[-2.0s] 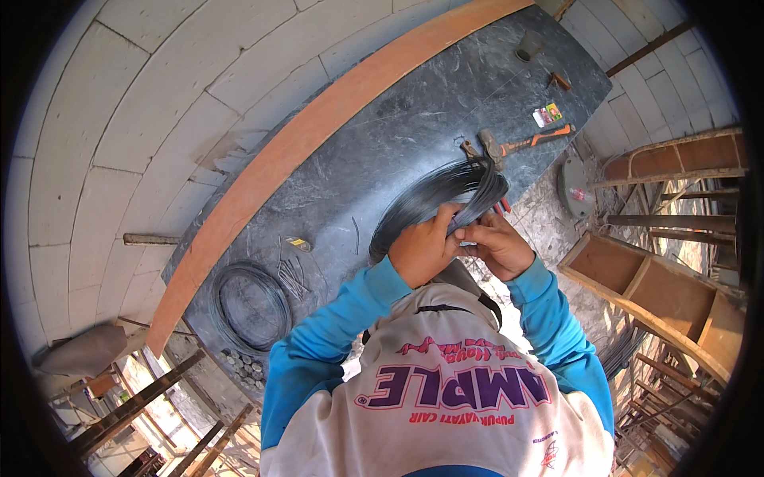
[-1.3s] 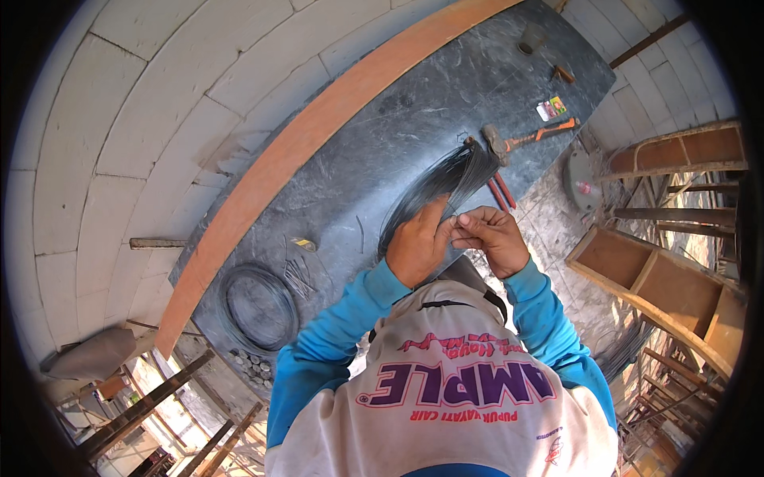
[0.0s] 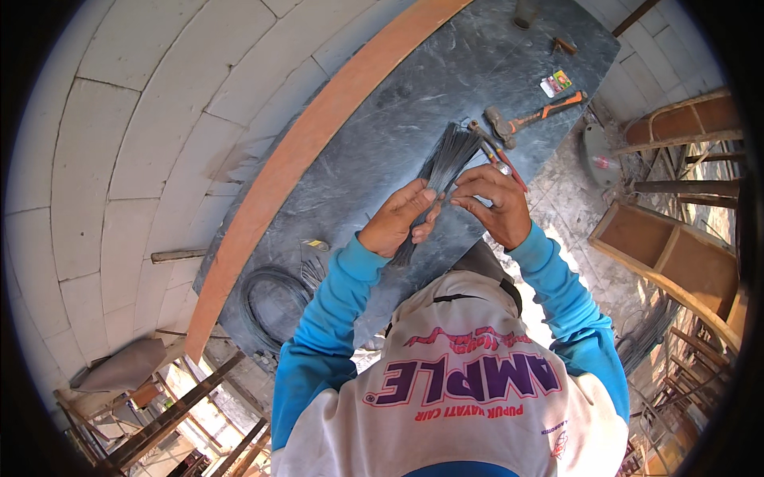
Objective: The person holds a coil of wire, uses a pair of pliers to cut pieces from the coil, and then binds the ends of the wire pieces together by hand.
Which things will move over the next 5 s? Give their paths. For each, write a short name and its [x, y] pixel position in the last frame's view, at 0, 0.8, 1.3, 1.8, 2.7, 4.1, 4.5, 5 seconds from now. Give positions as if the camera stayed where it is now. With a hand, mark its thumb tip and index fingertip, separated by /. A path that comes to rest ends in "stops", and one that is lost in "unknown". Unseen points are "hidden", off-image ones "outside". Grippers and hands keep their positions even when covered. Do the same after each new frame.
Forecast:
thick coil of dark wire: [436, 188] [429, 182] [430, 190] [440, 193] [441, 197] [427, 199] [428, 202] [442, 209]
red-handled cutting pliers: [498, 155] [498, 155] [498, 155] [498, 155] [498, 155] [532, 207] [548, 222] [522, 239]
left hand: [430, 192]/[442, 198] [418, 173]/[427, 182] [423, 184]/[442, 185] [444, 198]/[457, 194] [447, 200]/[459, 196] [430, 198]/[444, 196] [438, 206]/[457, 202] [457, 226]/[473, 196]
right hand: [459, 201]/[457, 190] [445, 195]/[443, 180] [442, 213]/[441, 200] [456, 220]/[456, 217] [462, 225]/[465, 212] [530, 239]/[529, 227] [548, 252]/[549, 234] [543, 262]/[536, 241]

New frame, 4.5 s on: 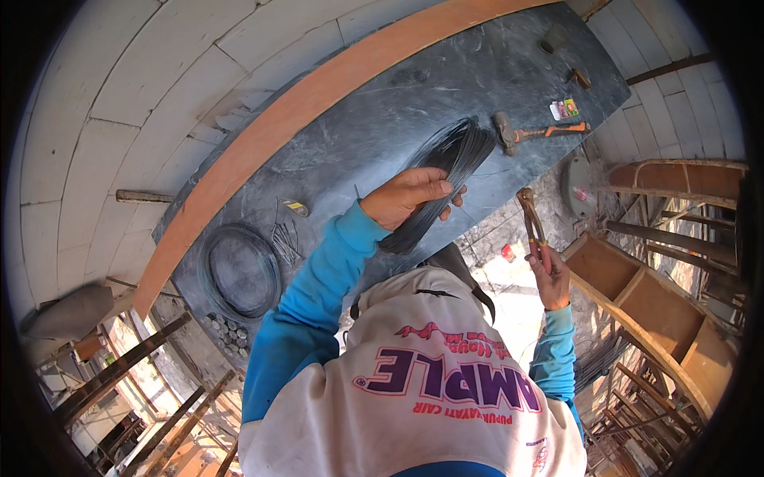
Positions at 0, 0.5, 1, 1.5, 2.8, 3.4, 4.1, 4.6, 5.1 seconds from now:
thick coil of dark wire: [438, 181] [449, 192] [444, 188] [446, 183] [419, 166] stops
red-handled cutting pliers: [535, 231] [511, 241] [503, 233] [501, 229] [446, 220] [457, 211] [461, 215] [447, 202] [459, 193]
left hand: [451, 187]/[464, 189] [464, 211]/[479, 187] [466, 193]/[480, 172] [471, 182]/[483, 164] [425, 142]/[441, 128] [419, 148]/[438, 136] [424, 149]/[443, 136] [413, 139]/[426, 123] [416, 143]/[433, 129]
right hand: [532, 258]/[535, 242] [529, 265]/[527, 244] [526, 257]/[525, 234] [515, 257]/[518, 236] [439, 258]/[451, 238] [479, 235]/[468, 232] [474, 239]/[464, 239] [447, 231]/[459, 224] [473, 228]/[477, 212]

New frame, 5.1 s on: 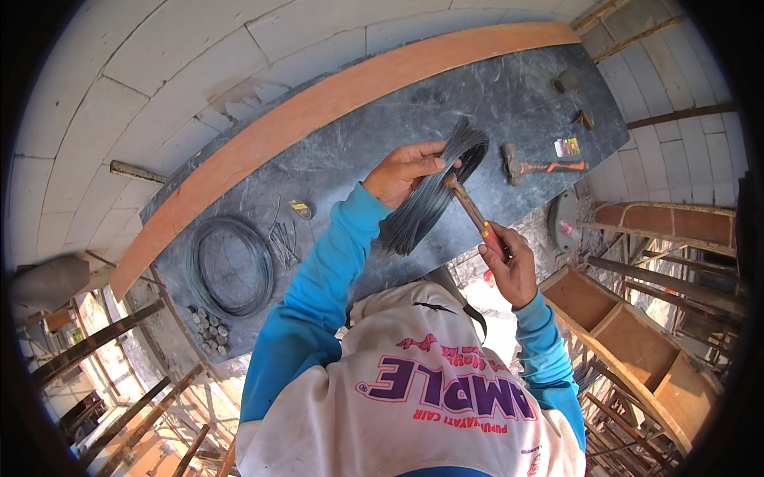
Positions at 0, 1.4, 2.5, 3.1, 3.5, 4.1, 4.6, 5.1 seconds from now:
red-handled cutting pliers: [476, 217] [441, 231] [466, 244] [468, 243] [455, 250] [450, 247] [455, 256] [464, 260]
left hand: [443, 163]/[458, 153] [439, 152]/[452, 142] [450, 174]/[465, 163] [443, 186]/[462, 173] [438, 183]/[456, 172] [434, 184]/[452, 173] [436, 189]/[454, 178] [447, 194]/[465, 181]
right hand: [482, 251]/[485, 237] [428, 256]/[431, 242] [458, 290]/[461, 279] [475, 271]/[468, 267] [448, 291]/[458, 254] [452, 278]/[444, 248] [461, 272]/[441, 272] [486, 267]/[439, 270]

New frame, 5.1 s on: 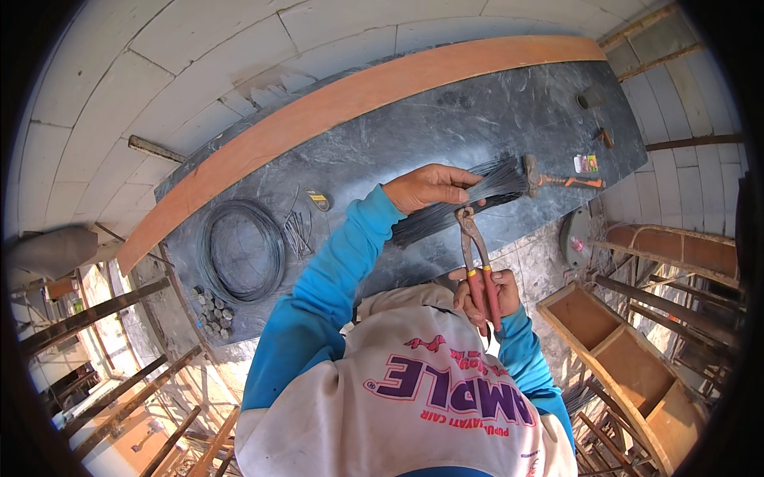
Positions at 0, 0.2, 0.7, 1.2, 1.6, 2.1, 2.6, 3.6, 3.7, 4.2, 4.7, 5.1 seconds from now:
left hand: [467, 198]/[485, 186] [466, 198]/[484, 187] [468, 199]/[484, 188] [472, 199]/[489, 188] [473, 203]/[490, 192] [486, 212]/[502, 198] [472, 203]/[489, 189] [469, 197]/[487, 187] [468, 196]/[485, 186] [469, 200]/[484, 192] [470, 202]/[485, 191] [475, 194]/[484, 183]
right hand: [499, 273]/[452, 273] [480, 272]/[454, 263] [460, 277]/[465, 256] [491, 263]/[450, 266] [473, 277]/[457, 260] [477, 294]/[468, 292] [462, 298]/[482, 269] [477, 278]/[449, 267] [473, 274]/[453, 270] [457, 289]/[461, 265] [489, 274]/[456, 276] [482, 270]/[463, 251]

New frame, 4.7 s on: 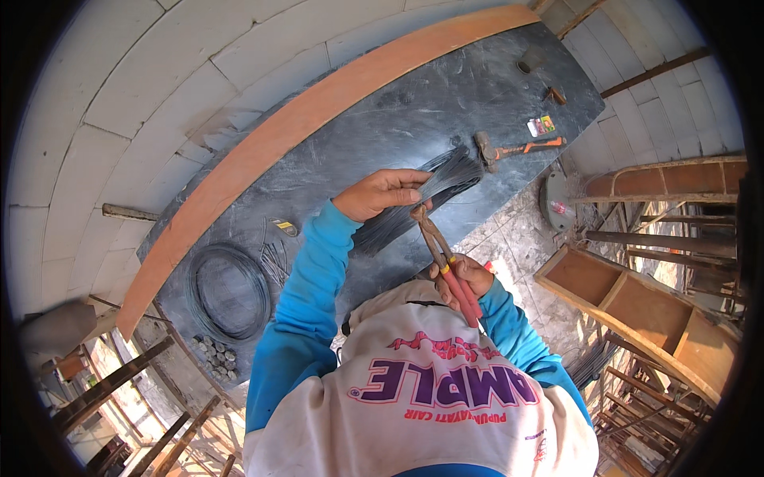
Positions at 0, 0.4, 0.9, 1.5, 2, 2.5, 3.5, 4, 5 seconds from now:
red-handled cutting pliers: [445, 262] [445, 252] [448, 255] [451, 254] [437, 250] [441, 251] [512, 196] [487, 119] [484, 122]
left hand: [418, 193]/[434, 179] [422, 185]/[432, 172] [434, 190]/[447, 180] [434, 197]/[448, 184] [416, 184]/[431, 173] [414, 187]/[431, 175] [411, 183]/[408, 162] [420, 191]/[409, 178] [454, 203]/[440, 185]
right hand: [459, 258]/[428, 268] [449, 256]/[429, 242] [458, 259]/[444, 276] [453, 274]/[445, 270] [430, 287]/[441, 253] [460, 264]/[422, 260] [504, 205]/[503, 185] [487, 132]/[487, 112] [466, 188]/[458, 178]

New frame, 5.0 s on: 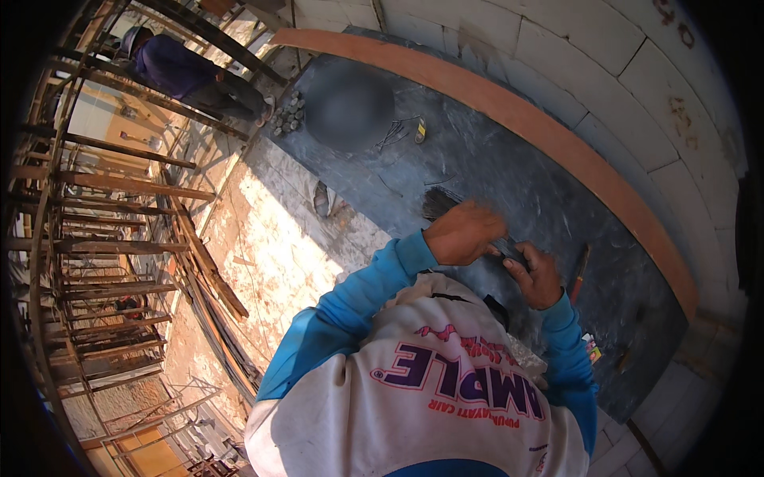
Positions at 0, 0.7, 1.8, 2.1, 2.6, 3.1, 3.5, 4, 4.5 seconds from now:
thick coil of dark wire: [480, 233] [512, 234] [524, 223] [521, 224] [503, 227] stops
left hand: [490, 256]/[502, 237] [373, 209]/[365, 201] [421, 222]/[418, 220] [403, 225]/[401, 222] [341, 226]/[343, 227] [349, 216]/[350, 217] [400, 213]/[396, 205] [405, 213]/[410, 208] [425, 232]/[430, 234]
right hand: [507, 262]/[514, 255] [538, 249]/[546, 248] [562, 239]/[554, 245] [570, 252]/[558, 254] [541, 266]/[528, 265] [541, 270]/[528, 269] [538, 266]/[534, 275] [527, 269]/[530, 278] [537, 265]/[539, 276]

